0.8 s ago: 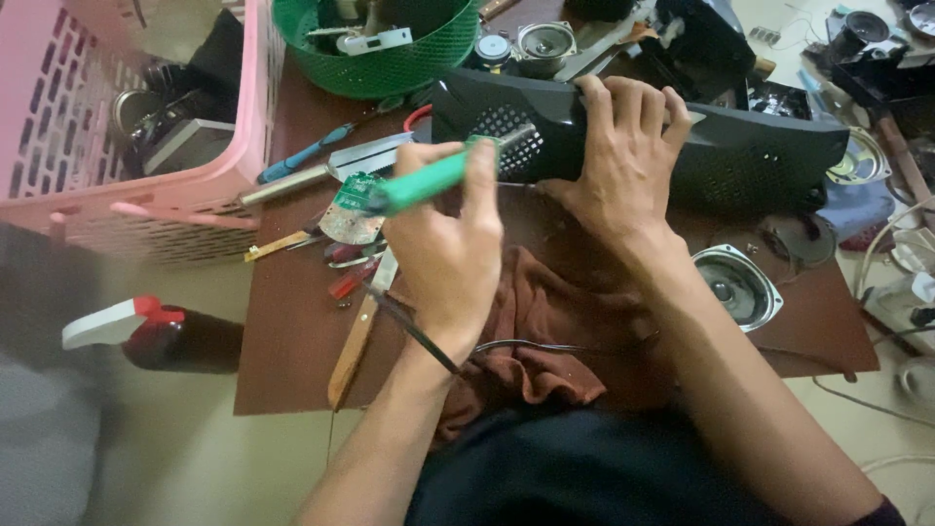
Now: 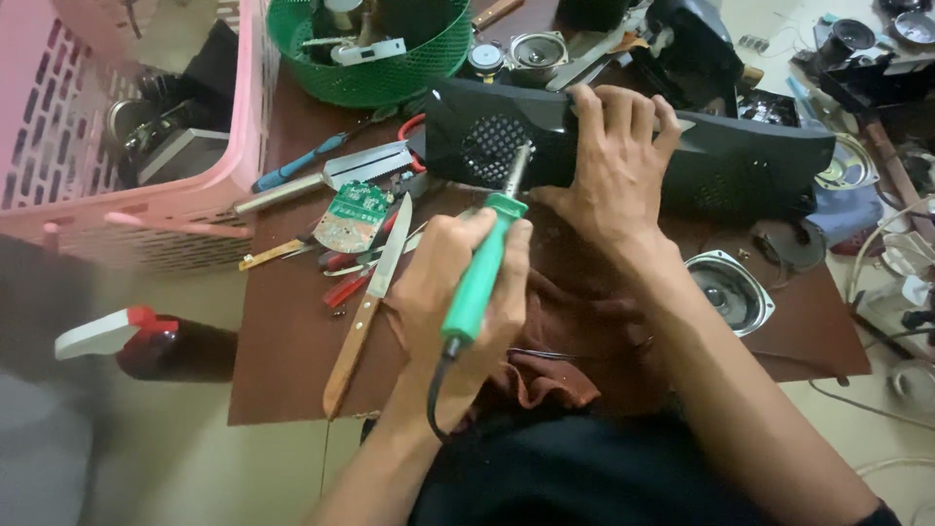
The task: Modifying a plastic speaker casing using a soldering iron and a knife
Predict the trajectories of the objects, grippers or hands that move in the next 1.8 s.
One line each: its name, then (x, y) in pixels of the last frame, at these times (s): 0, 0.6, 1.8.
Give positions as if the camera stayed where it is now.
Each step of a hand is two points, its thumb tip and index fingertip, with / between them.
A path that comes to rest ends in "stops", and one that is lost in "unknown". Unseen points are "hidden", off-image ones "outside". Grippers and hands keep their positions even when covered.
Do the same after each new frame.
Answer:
green soldering iron: (489, 251) (475, 221) (451, 226)
left hand: (525, 227)/(501, 225) (503, 198)/(487, 200) (478, 204)/(466, 209)

